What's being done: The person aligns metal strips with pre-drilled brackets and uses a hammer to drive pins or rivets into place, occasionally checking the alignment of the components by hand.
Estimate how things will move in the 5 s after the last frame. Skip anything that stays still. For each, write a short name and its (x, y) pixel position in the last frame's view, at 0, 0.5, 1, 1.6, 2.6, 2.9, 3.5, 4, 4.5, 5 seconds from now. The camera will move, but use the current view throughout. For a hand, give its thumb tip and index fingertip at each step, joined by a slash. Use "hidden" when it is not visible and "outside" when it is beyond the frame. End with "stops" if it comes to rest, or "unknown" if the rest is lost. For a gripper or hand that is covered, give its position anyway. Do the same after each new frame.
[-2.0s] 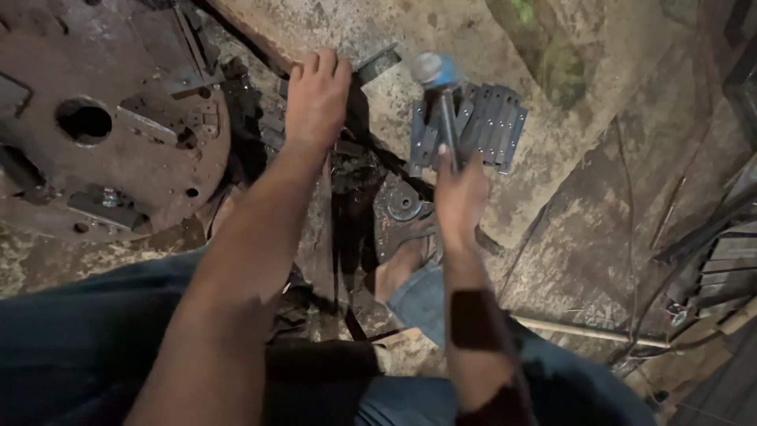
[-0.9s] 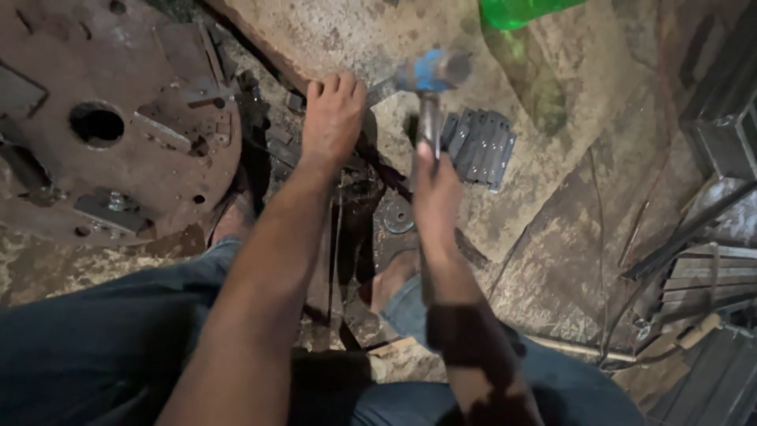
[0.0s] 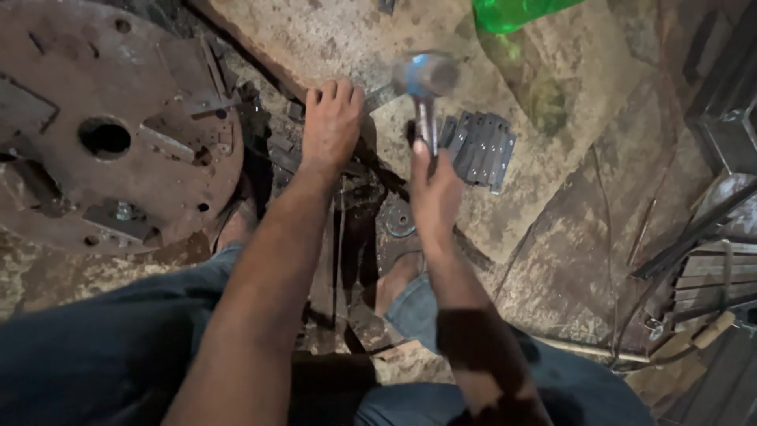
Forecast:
blue-headed hammer with steel handle: (425, 114) (443, 107) (476, 150) (509, 192) (683, 299) stops
short grey drilled metal strip: (375, 101) (372, 101) (369, 89) (358, 113) (414, 167) (488, 191) (604, 263) (603, 309) (609, 304) (606, 312)
long rusty metal bar: (331, 246) (331, 246) (331, 246) (331, 246) (325, 224) (342, 229) (753, 407) outside outside outside
left hand: (352, 108)/(353, 99) (348, 111)/(350, 96) (358, 110)/(345, 97) (344, 143)/(343, 134) (330, 220)/(305, 210) (337, 222)/(329, 205) (617, 251)/(615, 177) (670, 285)/(655, 203) (719, 328)/(691, 234) (723, 339)/(702, 239)
right hand: (420, 148)/(421, 161) (428, 133)/(428, 145) (453, 167)/(469, 179) (447, 176)/(460, 168) (422, 184)/(419, 158) (499, 211)/(495, 176) (608, 276)/(608, 257) (610, 316)/(612, 297) (617, 318)/(613, 290) (612, 324)/(609, 304)

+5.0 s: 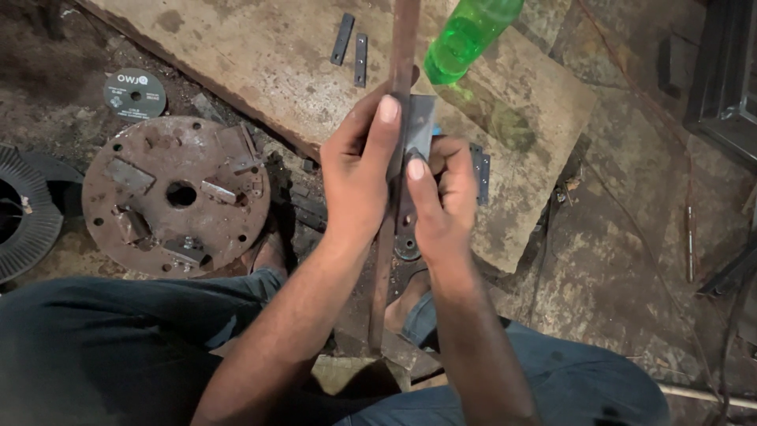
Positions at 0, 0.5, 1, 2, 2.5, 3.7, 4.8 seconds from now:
short grey drilled metal strip: (415, 160) (417, 163) (419, 165) (446, 151) (412, 161) (415, 162) (416, 155)
long rusty metal bar: (395, 144) (400, 145) (403, 146) (393, 144) (392, 145) (393, 146) (380, 145)
left hand: (390, 109)/(401, 85) (388, 111)/(399, 87) (392, 112)/(406, 87) (378, 106)/(395, 89) (382, 107)/(398, 89) (383, 113)/(402, 98) (368, 99)/(390, 84)
right hand: (415, 162)/(424, 159) (419, 164)/(424, 161) (423, 165)/(427, 163) (470, 149)/(445, 110) (418, 156)/(424, 121) (422, 162)/(427, 123) (433, 146)/(420, 125)

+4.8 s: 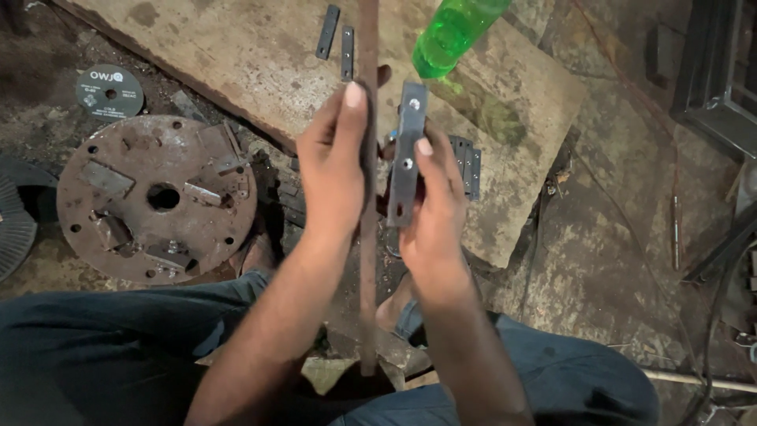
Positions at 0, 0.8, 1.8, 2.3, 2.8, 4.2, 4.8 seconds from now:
blue-headed hammer with steel handle: (392, 137) (392, 137) (392, 137) (392, 137) (392, 137) (389, 147) (363, 167)
short grey drilled metal strip: (407, 154) (401, 135) (370, 142) (369, 166) (368, 180) (362, 163) (362, 173)
long rusty metal bar: (369, 148) (351, 140) (357, 140) (344, 160) (328, 237) stops
left hand: (356, 97)/(378, 80) (334, 90)/(352, 74) (338, 102)/(348, 79) (333, 123)/(339, 114) (322, 222)/(316, 223) (352, 195)/(339, 182) (352, 183)/(356, 190)
right hand: (424, 145)/(410, 123) (418, 135)/(403, 107) (372, 165)/(373, 137) (372, 156)/(373, 147) (367, 187)/(373, 178) (417, 204)/(423, 223) (388, 228)/(403, 240)

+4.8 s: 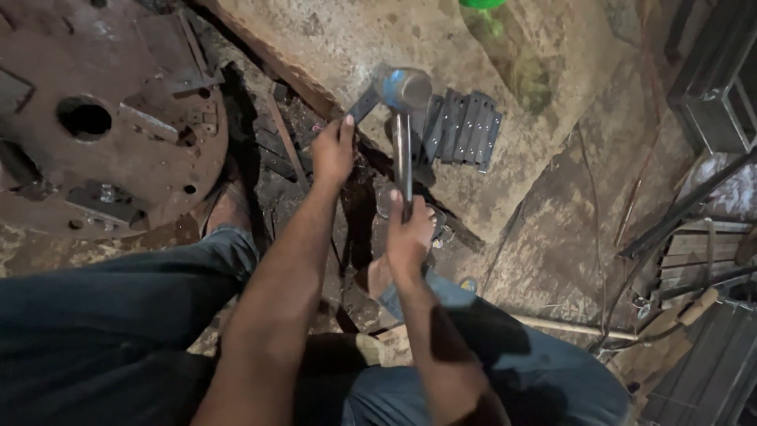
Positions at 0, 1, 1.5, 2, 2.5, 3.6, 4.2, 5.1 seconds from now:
blue-headed hammer with steel handle: (402, 133) (418, 126) (425, 128) (428, 111) (412, 116) (441, 126) (441, 126) (431, 109)
short grey drilled metal strip: (363, 108) (363, 99) (380, 103) (374, 98) (364, 115) (400, 136) (372, 113) (358, 92)
left hand: (349, 120)/(349, 126) (341, 119)/(335, 123) (368, 124)/(381, 133) (361, 129)/(354, 134) (352, 143)/(350, 152) (383, 132)/(374, 147) (359, 129)/(377, 134) (352, 115)/(335, 121)
right hand: (393, 194)/(403, 207) (404, 175)/(409, 185) (407, 171)/(398, 195) (408, 176)/(406, 191) (400, 168)/(401, 181) (395, 149)/(403, 145) (364, 163)/(376, 134) (417, 166)/(436, 171)

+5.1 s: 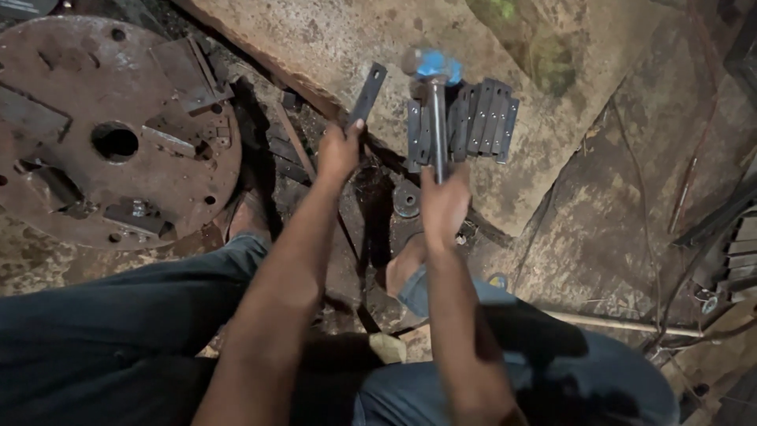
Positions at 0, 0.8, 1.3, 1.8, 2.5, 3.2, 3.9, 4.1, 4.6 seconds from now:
blue-headed hammer with steel handle: (436, 111) (399, 106) (431, 117) (444, 127) stops
short grey drilled metal strip: (365, 99) (367, 106) (375, 105) (384, 99) (387, 93) (384, 95) (375, 90) (373, 88) (367, 84)
left hand: (361, 123)/(347, 130) (365, 121)/(351, 122) (368, 132)/(366, 143) (369, 120)/(389, 133) (377, 104)/(396, 114) (370, 113)/(391, 117) (361, 107)/(383, 110) (364, 106)/(380, 112) (358, 104)/(370, 112)
right hand: (428, 169)/(448, 172) (395, 162)/(400, 172) (421, 159)/(408, 183) (442, 148)/(425, 174) (443, 150)/(422, 177) stops

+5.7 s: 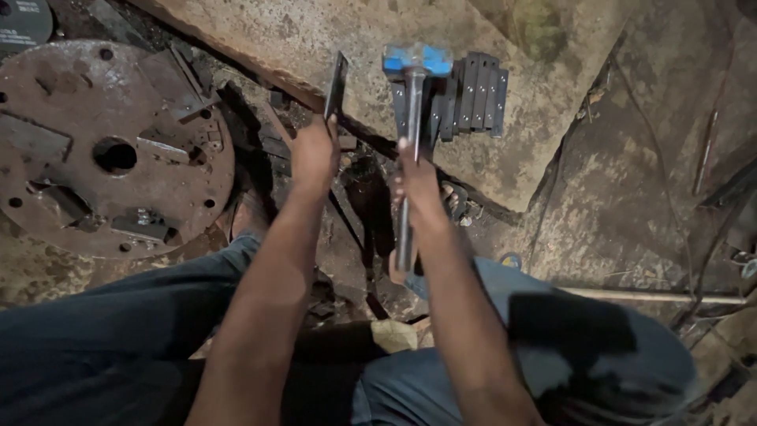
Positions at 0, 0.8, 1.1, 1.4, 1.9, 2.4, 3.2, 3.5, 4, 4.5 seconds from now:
blue-headed hammer with steel handle: (414, 106) (372, 75) (367, 75) (353, 85) (357, 88) (357, 83) (405, 96) (418, 105) (459, 106) (459, 106)
left hand: (331, 121)/(324, 129) (319, 124)/(319, 127) (318, 123)/(318, 127) (319, 124)/(318, 128) (318, 125)/(319, 128) (318, 123)/(318, 128) (332, 123)/(340, 135) (297, 75)/(287, 71) (531, 53)/(520, 25) (715, 19)/outside
right hand: (400, 143)/(399, 164) (376, 145)/(391, 150) (380, 141)/(397, 149) (374, 144)/(391, 151) (372, 147)/(389, 152) (367, 142)/(386, 150) (417, 146)/(438, 136) (417, 145)/(443, 134) (387, 159)/(403, 146) (387, 175)/(401, 158)

